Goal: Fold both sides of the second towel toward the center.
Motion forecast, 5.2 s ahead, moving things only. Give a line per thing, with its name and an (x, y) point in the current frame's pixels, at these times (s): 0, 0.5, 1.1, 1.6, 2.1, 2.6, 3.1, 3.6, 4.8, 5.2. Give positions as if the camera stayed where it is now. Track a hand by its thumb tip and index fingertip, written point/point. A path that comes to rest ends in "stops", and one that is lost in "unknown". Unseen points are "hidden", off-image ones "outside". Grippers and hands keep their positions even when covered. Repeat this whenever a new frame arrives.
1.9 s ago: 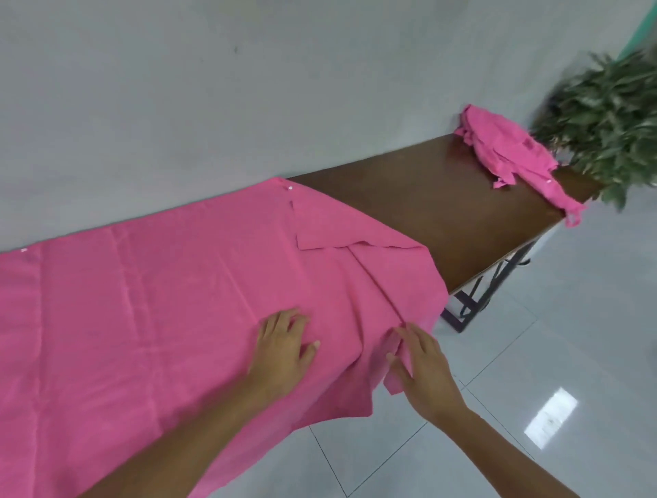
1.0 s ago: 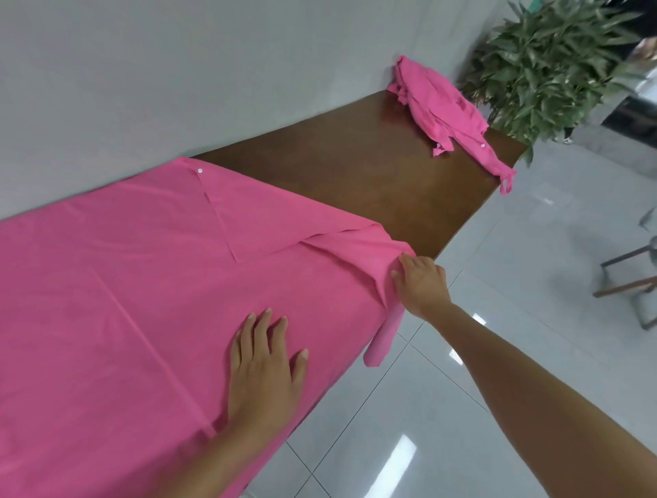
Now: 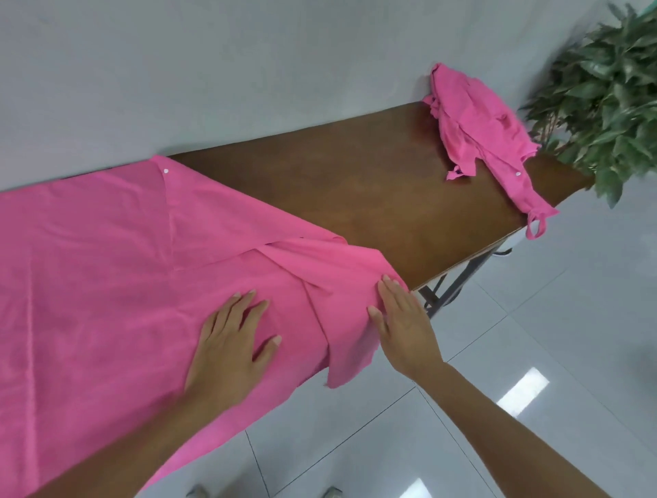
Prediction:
large pink towel with white snaps: (133, 303) (155, 302) (142, 291) (149, 290) (178, 268) (200, 266) (203, 255) (199, 259) (214, 239) (247, 240)
left hand: (275, 335)/(263, 304) (278, 334)/(266, 302) (254, 299)/(248, 285) (187, 240)/(171, 234) (186, 241)/(170, 233) (187, 241)/(171, 229) (189, 240)/(173, 228) (189, 238)/(174, 226) (309, 204)/(308, 187) (339, 187)/(341, 180)
right hand: (372, 305)/(381, 280) (394, 259)/(396, 238) (379, 257)/(376, 245) (263, 251)/(260, 239) (297, 177)/(295, 155) (315, 165)/(316, 158) (293, 157)/(293, 148) (279, 161)/(284, 149) (356, 224)/(359, 209) (415, 253)/(417, 251)

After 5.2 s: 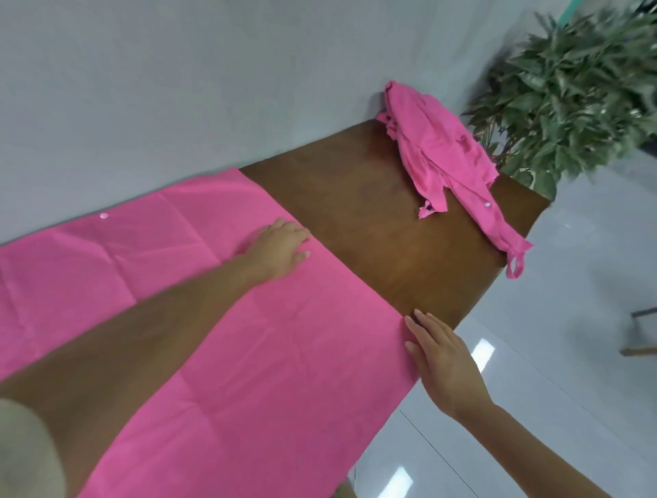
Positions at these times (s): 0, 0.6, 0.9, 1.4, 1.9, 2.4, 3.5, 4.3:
large pink towel with white snaps: (195, 344) (227, 333) (229, 340) (174, 432) outside outside outside hidden
left hand: (306, 250)/(306, 237) (314, 237)/(311, 240) (295, 230)/(303, 236) (240, 259)/(243, 265) (178, 296)/(175, 309) (145, 320)/(121, 337) outside unknown
right hand: (411, 337)/(408, 322) (409, 343)/(418, 337) (410, 338)/(426, 352) (421, 386)/(424, 393) (393, 465)/(401, 482) outside outside unknown

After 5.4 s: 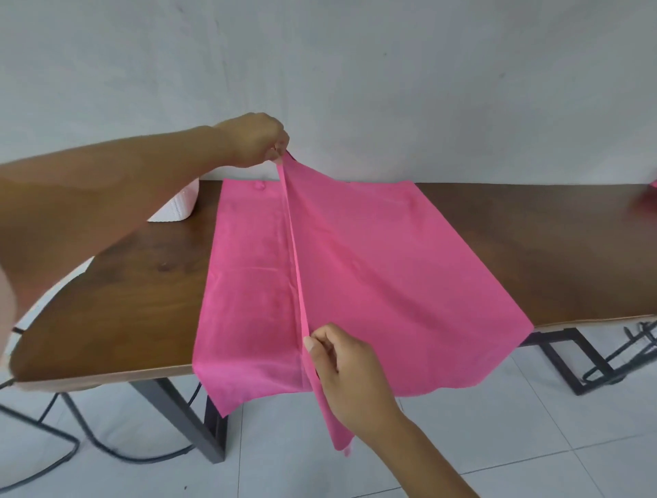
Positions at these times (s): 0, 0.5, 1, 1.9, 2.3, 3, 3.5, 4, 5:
large pink towel with white snaps: (344, 287) (304, 296) (311, 287) (326, 272) (325, 258) (328, 248) (314, 239) (304, 235) (297, 223)
right hand: (310, 338)/(316, 360) (195, 360)/(202, 375) (199, 380)/(202, 372) (311, 276)/(309, 275) (345, 231)/(343, 231) (351, 214)/(344, 226) (316, 201)/(316, 200) (263, 189)/(258, 185) (271, 146)/(265, 147)

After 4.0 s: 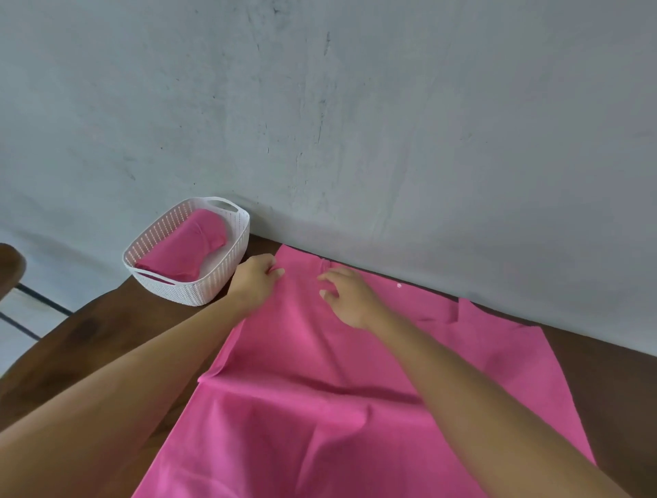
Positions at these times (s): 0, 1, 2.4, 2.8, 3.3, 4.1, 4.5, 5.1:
large pink towel with white snaps: (359, 390) (353, 380) (384, 418) (389, 442) (378, 432) (387, 443) (389, 474) outside
left hand: (279, 271)/(265, 280) (285, 252)/(282, 262) (279, 274)/(280, 280) (273, 283)/(276, 286) (273, 295)/(276, 297) (269, 277)/(268, 279) (246, 277)/(246, 282) (222, 336)/(222, 342)
right hand: (323, 290)/(320, 277) (355, 234)/(347, 232) (484, 358)/(486, 360) (501, 403)/(497, 412) (501, 345)/(524, 342) (612, 384)/(581, 360) outside/(644, 396) (609, 477)/(600, 481)

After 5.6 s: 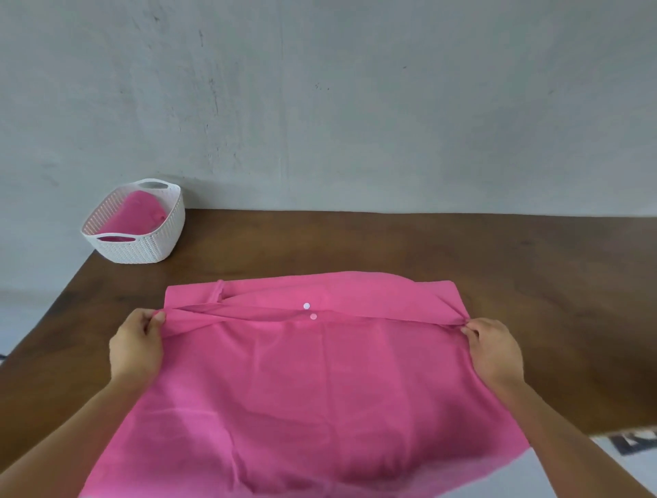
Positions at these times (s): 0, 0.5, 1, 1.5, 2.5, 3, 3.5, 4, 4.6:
large pink towel with white snaps: (313, 390) (291, 440) (273, 490) outside outside (363, 460) (350, 415) (352, 405) (351, 337)
left hand: (158, 315)/(164, 319) (92, 405)/(95, 414) outside outside outside (176, 414)/(180, 410) (198, 352)/(203, 349) (219, 300)/(223, 298) (237, 242)/(239, 241)
right hand: (472, 333)/(467, 338) (505, 430)/(501, 439) outside outside outside/(655, 485) (573, 401)/(570, 405) (529, 345)/(528, 349) (512, 305)/(512, 307) (473, 242)/(473, 245)

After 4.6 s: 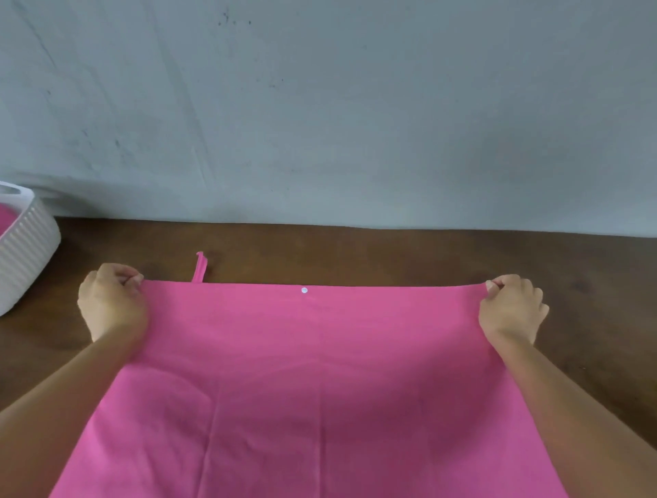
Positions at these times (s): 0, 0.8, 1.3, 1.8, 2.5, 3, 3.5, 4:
large pink towel with white snaps: (313, 395) (315, 331) (313, 340) (305, 375) (305, 375) (305, 375) (305, 375) (326, 383)
left hand: (131, 280)/(135, 278) (168, 217)/(164, 215) (173, 221)/(161, 214) (295, 296)/(283, 284) (387, 360)/(372, 314) (383, 360)/(370, 318) (396, 373)/(403, 351) (520, 383)/(523, 376)
right hand: (498, 286)/(497, 288) (470, 228)/(477, 231) (459, 233)/(472, 228) (457, 290)/(467, 267) (529, 444)/(538, 391) outside outside outside

